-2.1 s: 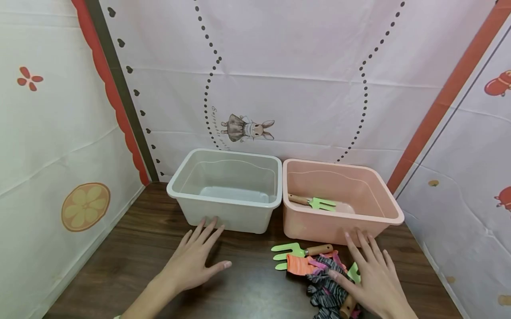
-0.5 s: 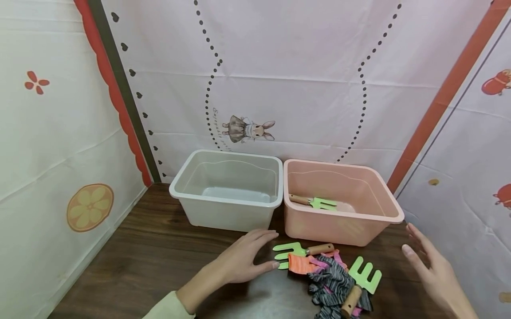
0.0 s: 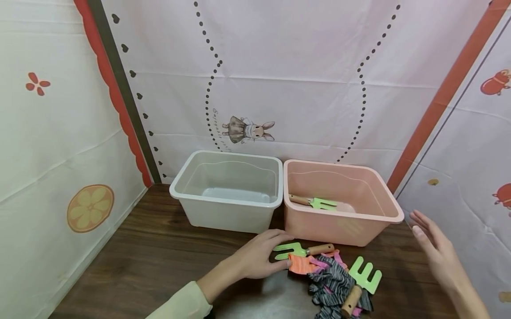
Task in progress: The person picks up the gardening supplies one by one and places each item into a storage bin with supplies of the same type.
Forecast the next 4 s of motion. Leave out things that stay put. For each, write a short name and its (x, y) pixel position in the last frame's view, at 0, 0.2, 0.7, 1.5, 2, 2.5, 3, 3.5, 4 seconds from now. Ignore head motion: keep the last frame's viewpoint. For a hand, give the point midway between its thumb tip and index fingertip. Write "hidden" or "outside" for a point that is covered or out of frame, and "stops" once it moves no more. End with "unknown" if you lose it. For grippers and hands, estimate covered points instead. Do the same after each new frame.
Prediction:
left hand: (291, 251) (296, 250) (309, 252) (310, 253) (309, 257) stops
right hand: (414, 219) (411, 212) (401, 202) (393, 207) stops

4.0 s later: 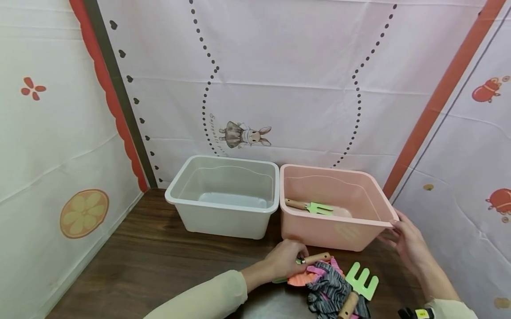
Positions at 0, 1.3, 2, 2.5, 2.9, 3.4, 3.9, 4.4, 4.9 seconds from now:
green garden fork with wooden handle: (302, 261) (298, 256) (300, 254) (303, 251) (308, 248) (314, 243) (319, 234) (317, 219) (315, 207)
left hand: (305, 265) (302, 260) (304, 257) (308, 256) (314, 252) (321, 247) (326, 237) (324, 222) (321, 210)

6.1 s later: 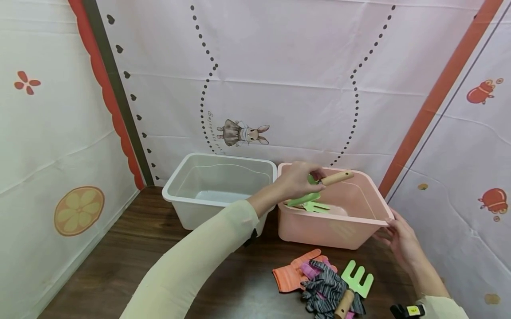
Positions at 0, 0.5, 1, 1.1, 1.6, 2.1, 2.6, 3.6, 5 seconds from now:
green garden fork with wooden handle: (316, 183) (316, 186) (316, 192) (316, 193) (316, 197) (316, 198) (316, 200) (317, 204) hidden
left hand: (323, 185) (323, 188) (323, 194) (322, 195) (322, 199) (320, 200) (319, 202) (320, 203) (322, 187)

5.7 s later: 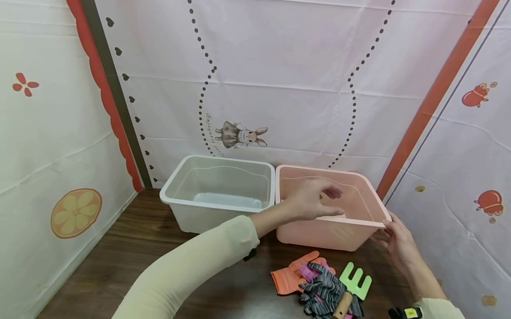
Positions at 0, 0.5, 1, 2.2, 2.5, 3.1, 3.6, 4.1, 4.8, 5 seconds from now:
left hand: (340, 204) (349, 222) (349, 235) (343, 265) (342, 271) (343, 285) (349, 296) stops

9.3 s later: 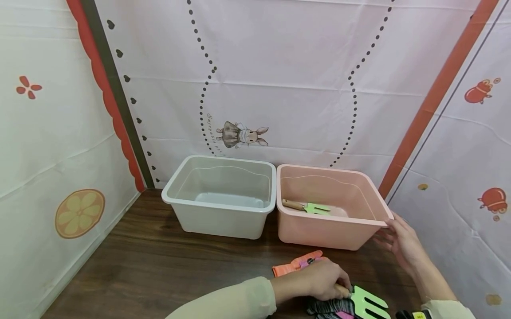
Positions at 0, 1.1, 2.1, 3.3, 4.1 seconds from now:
green garden fork with wooden handle: (350, 295) (332, 269) (333, 263) (331, 246) (331, 237)
left hand: (345, 296) (325, 270) (325, 266) (323, 251) (323, 242)

